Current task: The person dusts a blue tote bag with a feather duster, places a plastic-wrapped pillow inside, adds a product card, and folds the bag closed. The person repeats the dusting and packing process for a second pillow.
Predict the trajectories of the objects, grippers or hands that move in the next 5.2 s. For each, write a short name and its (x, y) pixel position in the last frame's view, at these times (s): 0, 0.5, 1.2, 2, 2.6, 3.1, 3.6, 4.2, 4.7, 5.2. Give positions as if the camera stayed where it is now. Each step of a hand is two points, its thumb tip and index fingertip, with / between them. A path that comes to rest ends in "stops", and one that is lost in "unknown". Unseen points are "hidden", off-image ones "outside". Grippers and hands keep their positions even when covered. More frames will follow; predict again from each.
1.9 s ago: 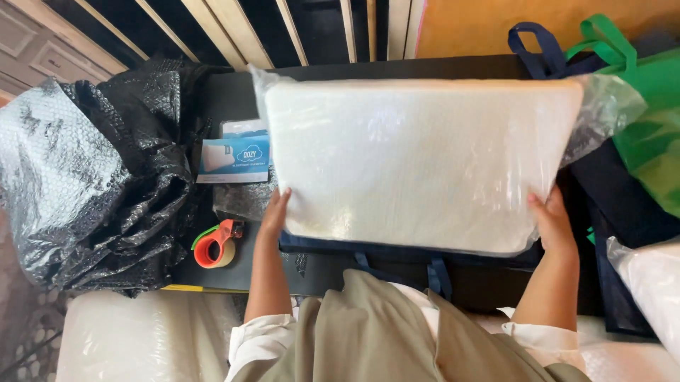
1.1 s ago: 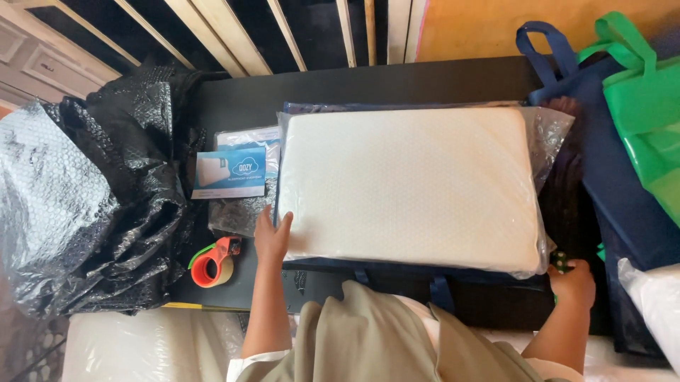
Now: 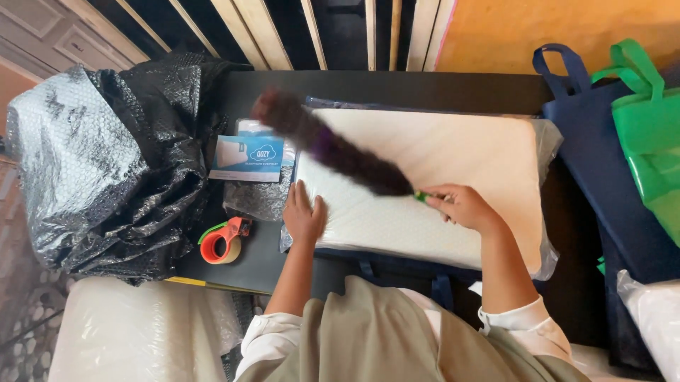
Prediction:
dark feather duster with green handle: (345, 156) (379, 143) (386, 221) (469, 165) (505, 170) (525, 202) (497, 219) (498, 209) (466, 227) (633, 214)
right hand: (428, 202)/(424, 189) (441, 205)/(438, 193) (474, 242)/(464, 235) (520, 231)/(514, 219) (531, 234)/(527, 223) (574, 276)/(568, 264) (562, 291)/(553, 278) (556, 283)/(550, 270) (539, 292)/(531, 275) (594, 286)/(609, 277)

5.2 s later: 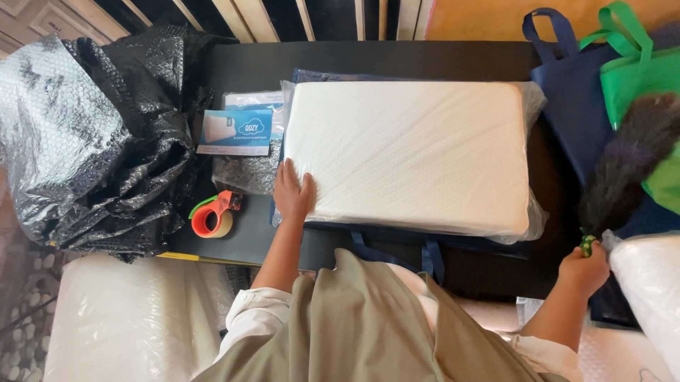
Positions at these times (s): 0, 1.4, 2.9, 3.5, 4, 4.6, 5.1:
white plastic-wrapped pillow: (406, 157) (409, 161) (435, 247) (461, 266) (481, 261) (488, 244) (462, 242)
dark feather duster with green handle: (622, 175) (546, 216) stops
navy tote bag with clear window: (402, 235) (402, 235) (355, 137) (368, 140) (387, 137) (368, 102) (357, 102)
left hand: (306, 174)/(288, 160) (304, 181)/(297, 182) (328, 234)/(344, 221) (356, 244)/(380, 231) (384, 201)/(401, 186) (397, 161)/(390, 155) (336, 98)/(343, 105)
right hand: (582, 248)/(597, 238) (509, 190)/(518, 194) (328, 242)/(338, 244) (411, 223)/(415, 240) (452, 292)/(439, 322) (430, 253)/(428, 280) (410, 220)/(410, 239)

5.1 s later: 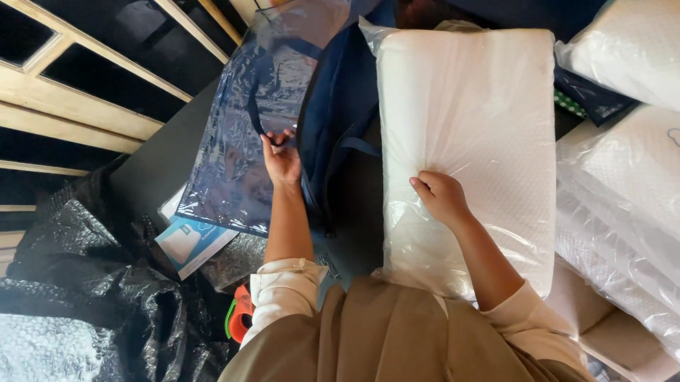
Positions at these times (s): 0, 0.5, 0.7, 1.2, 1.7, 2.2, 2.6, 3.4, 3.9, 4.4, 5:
white plastic-wrapped pillow: (467, 161) (454, 165) (450, 164) (444, 155) (442, 147) (418, 155) (412, 140) (402, 110) (406, 109) (384, 114) (372, 116)
navy tote bag with clear window: (278, 122) (288, 125) (294, 131) (305, 130) (313, 127) (303, 126) (296, 120) (309, 107) (305, 100) (308, 110) (305, 99)
left hand: (259, 135)/(270, 136) (341, 128)/(336, 116) (362, 134)/(360, 120) (368, 206)/(354, 176) (360, 235)/(350, 236) (340, 236)/(330, 223) (303, 224)/(302, 223) (336, 215)/(329, 212) (316, 218)/(309, 209) (338, 229)/(337, 223) (319, 237)/(305, 226)
right hand: (411, 181)/(425, 196) (389, 191)/(402, 201) (376, 191)/(391, 200) (373, 151)/(387, 155) (375, 271)/(368, 258) (340, 208)/(344, 208) (318, 196)/(325, 199) (340, 225)/(327, 191) (381, 243)/(370, 226) (353, 180)/(351, 182) (371, 141)/(361, 126)

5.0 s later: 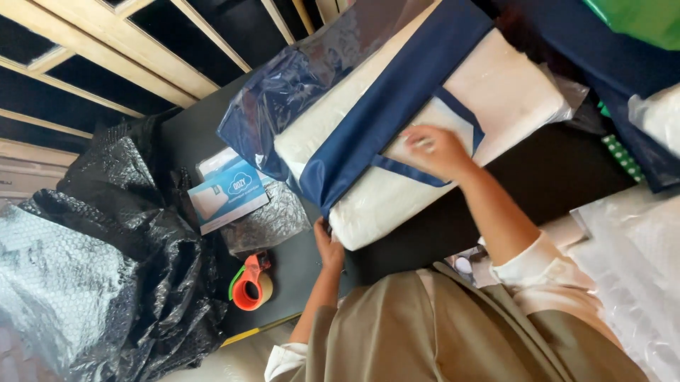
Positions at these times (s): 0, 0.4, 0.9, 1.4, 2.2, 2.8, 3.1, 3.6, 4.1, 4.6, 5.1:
white plastic-wrapped pillow: (416, 127) (401, 115) (415, 161) (430, 183) (435, 134) (417, 117) (407, 105) (410, 111) (407, 124) stops
navy tote bag with clear window: (356, 95) (361, 84) (386, 94) (420, 141) (433, 121) (421, 118) (413, 113) (411, 119) (403, 127) stops
blue Qozy product card: (227, 195) (227, 195) (227, 195) (227, 195) (227, 195) (227, 195) (227, 195) (227, 195) (228, 196) (244, 185) (416, 198)
left hand: (335, 229)/(324, 216) (323, 214)/(315, 213) (303, 227)/(302, 223) (317, 275)/(307, 265) (345, 255)/(341, 254) (350, 228)/(324, 223) (326, 209)/(316, 216) (316, 253)/(316, 231) (254, 213)/(247, 210) (254, 206)/(248, 211) (357, 215)/(349, 192)
right hand: (409, 152)/(404, 134) (496, 31)/(500, 6) (518, 99)/(519, 96) (577, 188)/(553, 180) (576, 139)/(580, 131) (540, 137)/(556, 114) (528, 121)/(540, 125) (568, 153)/(541, 129) (385, 184)/(380, 152) (389, 185)/(395, 159) (436, 193)/(439, 174)

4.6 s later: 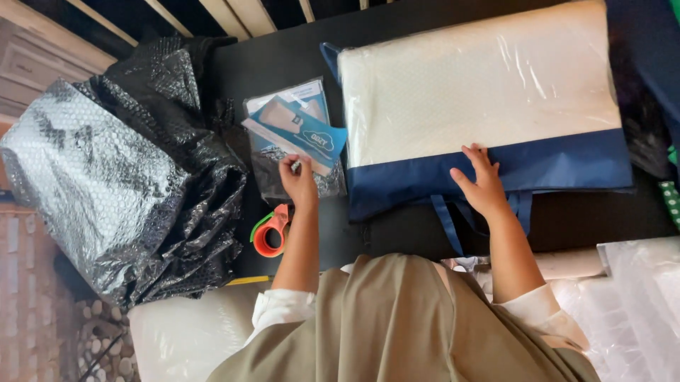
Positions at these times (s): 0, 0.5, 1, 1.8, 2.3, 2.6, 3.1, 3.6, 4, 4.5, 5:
navy tote bag with clear window: (483, 117) (483, 117) (479, 123) (524, 118) (504, 111) (502, 109) (479, 117) (480, 133) (474, 139) (461, 138) (473, 145)
blue Qozy product card: (295, 134) (475, 191) (592, 243) (479, 131) (491, 110) (491, 91) (479, 110) stops
left hand: (302, 157)/(295, 160) (419, 190)/(417, 165) (457, 196)/(456, 197) (504, 235)/(485, 225) (482, 231)/(468, 225) (465, 230)/(456, 221) (355, 220)/(349, 214) (349, 216)/(344, 219) (342, 211)/(336, 214) (326, 208)/(321, 211) (332, 216)/(329, 218)
right hand: (450, 170)/(462, 147) (495, 191)/(501, 174) (613, 256)/(615, 255) (494, 174)/(504, 163) (467, 150)/(469, 128) (457, 142)/(467, 113) (410, 224)/(421, 218) (354, 226)/(361, 216) (379, 215)/(384, 211) (498, 219)/(505, 219) (448, 214)/(450, 212)

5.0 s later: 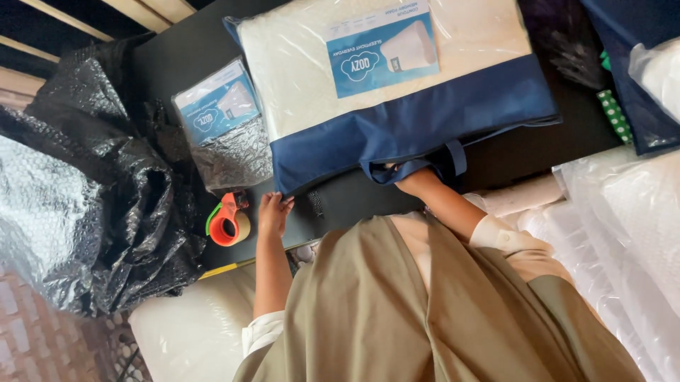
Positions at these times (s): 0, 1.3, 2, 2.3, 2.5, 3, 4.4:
navy tote bag with clear window: (396, 90) (387, 96) (381, 97) (385, 101) (383, 100) (383, 90) (390, 90)
left hand: (279, 192)/(277, 194) (322, 181)/(321, 166) (361, 171)/(369, 166) (359, 156)/(356, 151) stops
right hand: (376, 167)/(382, 164) (348, 192)/(351, 186) (402, 214)/(400, 216) (353, 186)/(357, 172) (351, 181)/(363, 170) (345, 174)/(358, 168) (351, 162)/(354, 164)

